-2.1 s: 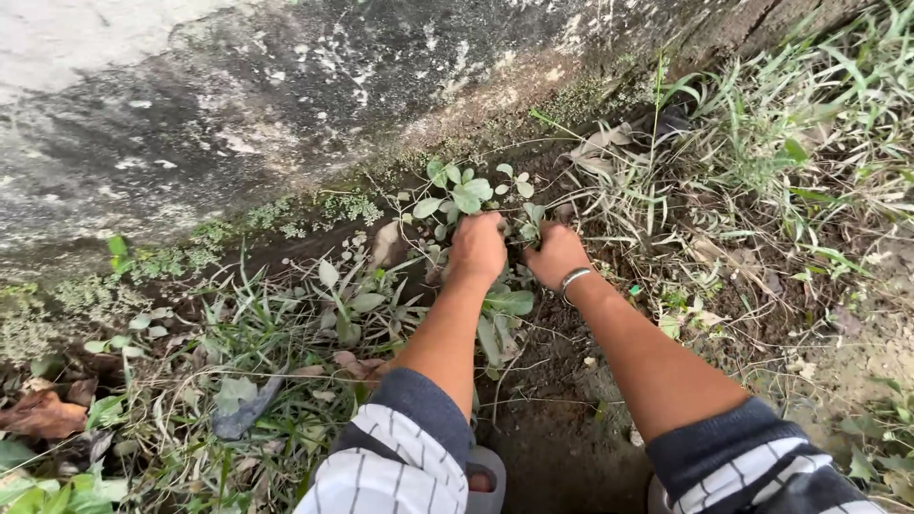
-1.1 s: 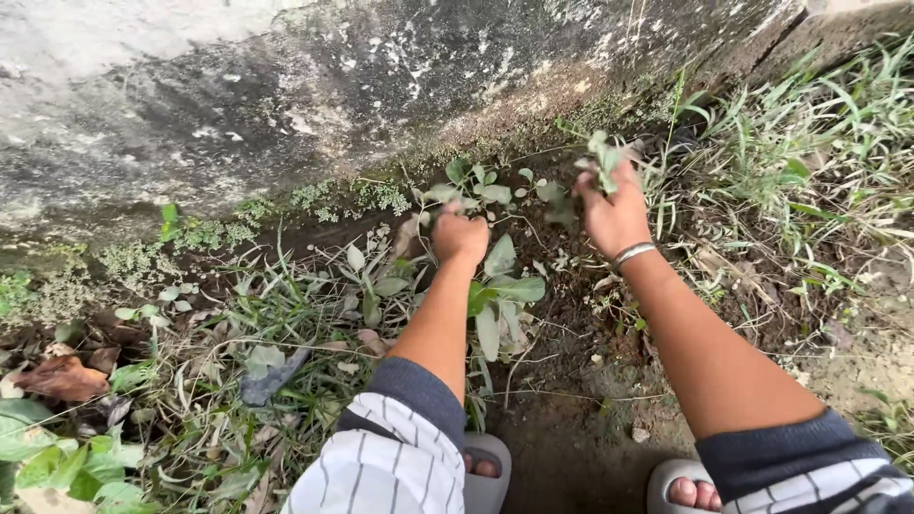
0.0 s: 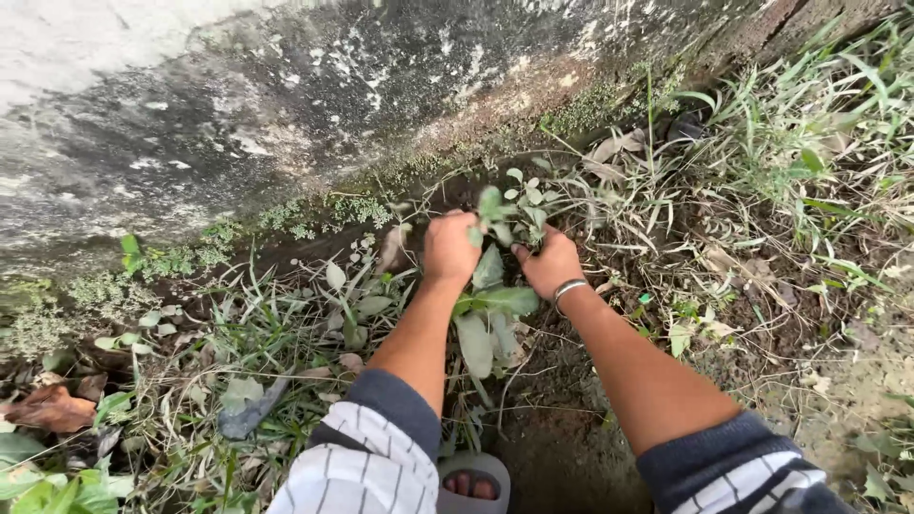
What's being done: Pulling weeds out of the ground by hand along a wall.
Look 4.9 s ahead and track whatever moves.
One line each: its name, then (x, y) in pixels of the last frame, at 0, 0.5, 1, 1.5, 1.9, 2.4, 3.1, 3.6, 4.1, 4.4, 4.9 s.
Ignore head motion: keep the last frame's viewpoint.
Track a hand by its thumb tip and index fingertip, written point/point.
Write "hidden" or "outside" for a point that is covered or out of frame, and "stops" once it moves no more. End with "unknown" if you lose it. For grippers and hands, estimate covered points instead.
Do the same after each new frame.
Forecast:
bunch of small round-leaved weeds: (507, 214) (543, 199) (615, 178) (602, 199) (635, 195) (661, 214) outside outside outside stops
left hand: (472, 236)/(484, 231) (533, 222)/(540, 210) (520, 199)/(501, 173) (527, 200)/(535, 198) (579, 191)/(576, 192) (604, 193)/(611, 195) outside outside (773, 348)/(785, 349) (603, 271)/(609, 260) (615, 312)/(619, 297)
right hand: (515, 248)/(531, 229) (534, 232)/(541, 208) (602, 211)/(599, 210) (586, 222)/(597, 218) (630, 216)/(634, 213) (659, 239)/(657, 229) outside outside outside outside (638, 364)/(653, 296)

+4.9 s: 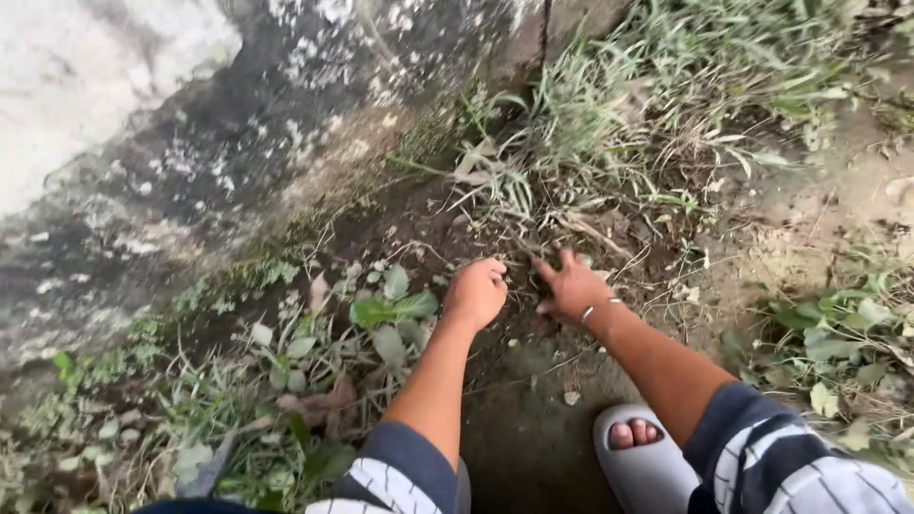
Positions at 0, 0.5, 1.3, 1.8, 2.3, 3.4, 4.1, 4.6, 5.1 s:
clump of thin weeds with muddy roots: hidden (547, 238) (547, 225) (579, 256) (537, 282) (573, 225) (711, 145) outside hidden
left hand: (500, 285)/(502, 272) (504, 292)/(509, 273) (493, 251)/(495, 211) (506, 305)/(487, 275) (510, 304)/(515, 296) (557, 292)/(563, 292) (732, 159)/(702, 168) outside (413, 273)/(419, 264)
right hand: (541, 324)/(537, 262) (550, 261)/(556, 269) (575, 220)/(560, 224) (590, 275)/(584, 249) (552, 307)/(545, 268) (580, 234)/(586, 233) (716, 168)/(735, 148) outside (558, 208)/(552, 187)

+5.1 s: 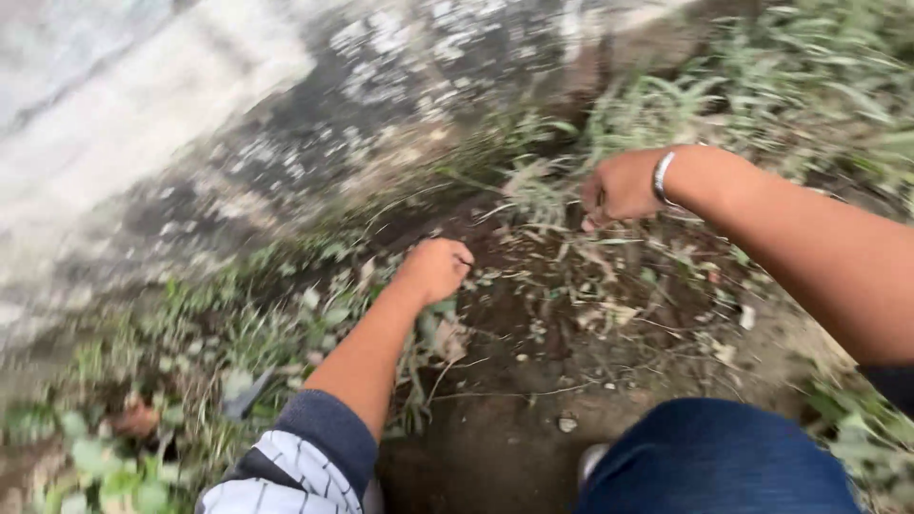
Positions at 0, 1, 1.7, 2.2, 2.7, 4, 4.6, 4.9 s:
broad-leaved weed bunch: (441, 298) (441, 298) (441, 298) (369, 271) (320, 276) (297, 313) (373, 184) (522, 117)
left hand: (467, 269)/(474, 262) (455, 344)/(457, 346) (371, 341)/(376, 330) (382, 324)/(363, 294) (367, 321)/(358, 309) (361, 349)/(365, 324) (434, 280)/(422, 251) (429, 305)/(440, 295)
right hand: (604, 233)/(606, 214) (416, 254)/(424, 248) (468, 302)/(487, 297) (413, 301)/(417, 288) (379, 293)/(370, 291) (358, 319)/(357, 322) (440, 188)/(436, 196) (562, 74)/(552, 98)

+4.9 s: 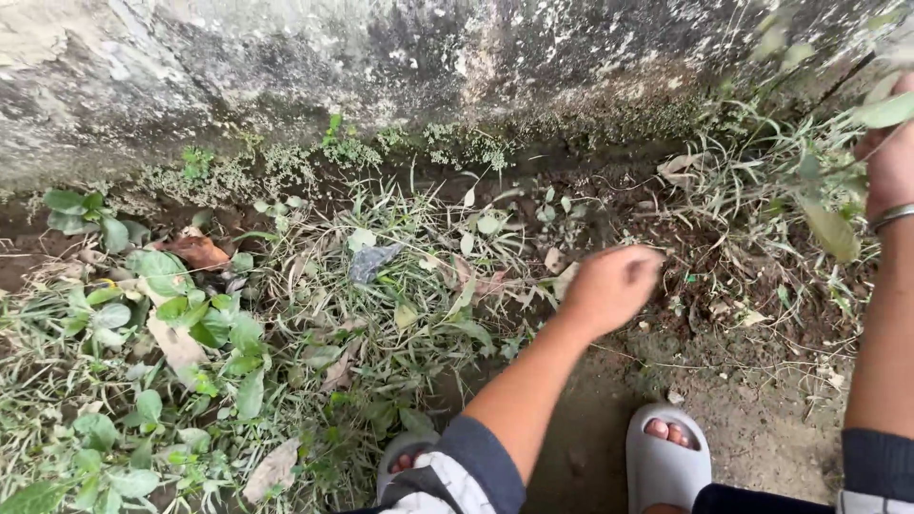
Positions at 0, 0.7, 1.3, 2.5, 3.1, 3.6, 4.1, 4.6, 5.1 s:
broad-leaved weed bunch: (864, 121) (588, 211) (551, 214) (556, 190) (486, 227) (468, 220) (552, 197) (452, 232) (447, 249)
left hand: (653, 267)/(660, 261) (522, 251)/(522, 244) (518, 244)/(521, 235) (492, 228)/(498, 222) (451, 232)/(440, 214) (433, 254)/(432, 239) (430, 262)/(429, 247) (442, 259)/(442, 253) (425, 260)/(424, 262)
right hand: (905, 95)/(867, 115) (576, 220)/(586, 208) (558, 237)/(553, 219) (542, 212)/(540, 209) (490, 236)/(494, 219) (482, 240)/(468, 224) (530, 200)/(524, 183) (464, 249)/(451, 236) (480, 260)/(475, 256)

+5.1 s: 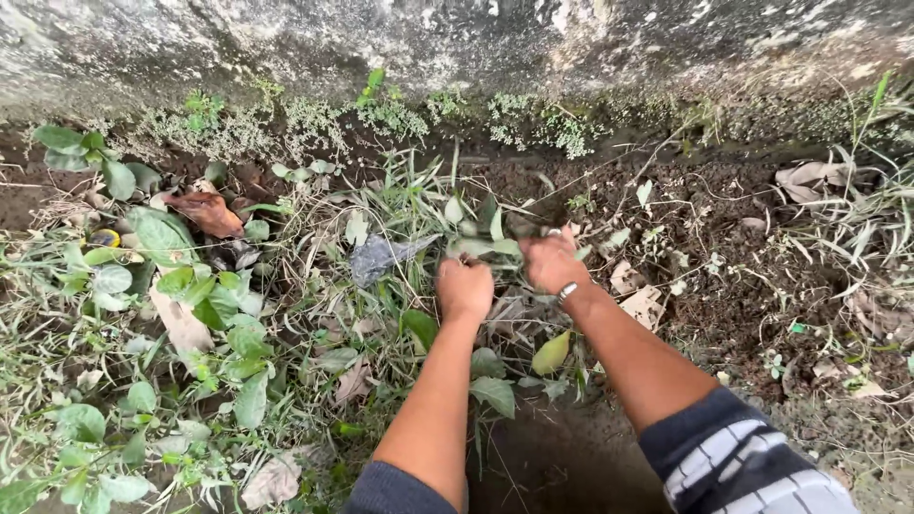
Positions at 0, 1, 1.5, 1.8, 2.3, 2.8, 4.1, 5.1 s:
broad-leaved weed bunch: (493, 238) (605, 296) (602, 275) (671, 234) (685, 233) (629, 215) (592, 232) outside
left hand: (473, 261)/(471, 262) (588, 329)/(581, 328) (576, 335)/(583, 324) (586, 317)/(578, 292) (575, 343)/(569, 336) (604, 246)/(616, 238) (582, 278)/(551, 300) outside
right hand: (535, 263)/(529, 256) (616, 324)/(617, 294) (617, 315)/(611, 305) (689, 273)/(671, 247) (705, 251)/(691, 241) (636, 259)/(626, 241) (601, 267)/(609, 272) outside

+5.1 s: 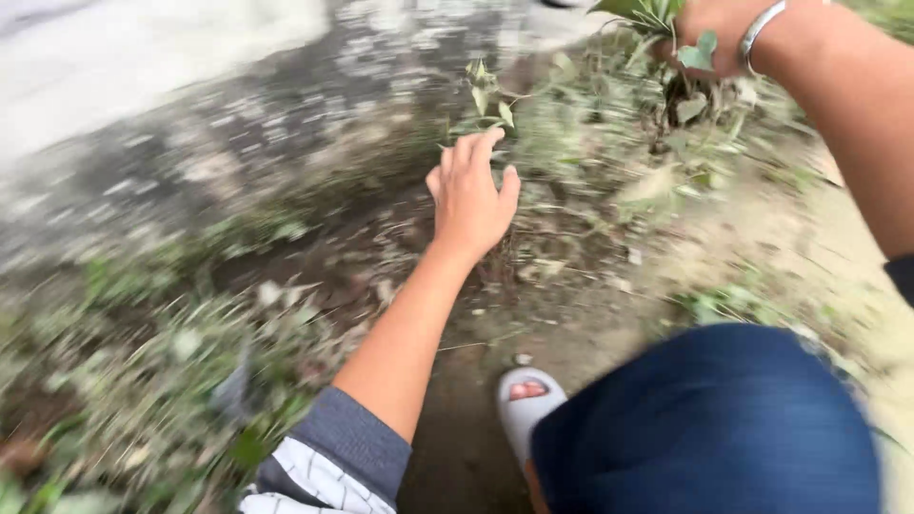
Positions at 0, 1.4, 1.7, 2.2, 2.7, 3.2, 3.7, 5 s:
broad-leaved weed bunch: (674, 50) (727, 242) hidden hidden hidden hidden hidden hidden
left hand: (511, 172)/(497, 133) (351, 272)/(353, 262) (388, 352)/(385, 331) (386, 358)/(386, 345) (381, 350)/(378, 336) (387, 342)/(376, 313) (381, 343)/(357, 309) (361, 321)/(356, 309)
right hand: (659, 56)/(701, 51) (532, 88)/(521, 67) (404, 293)/(393, 294) (404, 347)/(402, 337) (399, 257)/(400, 262) (405, 315)/(394, 309) (406, 294)/(389, 280) (419, 223)/(417, 222)

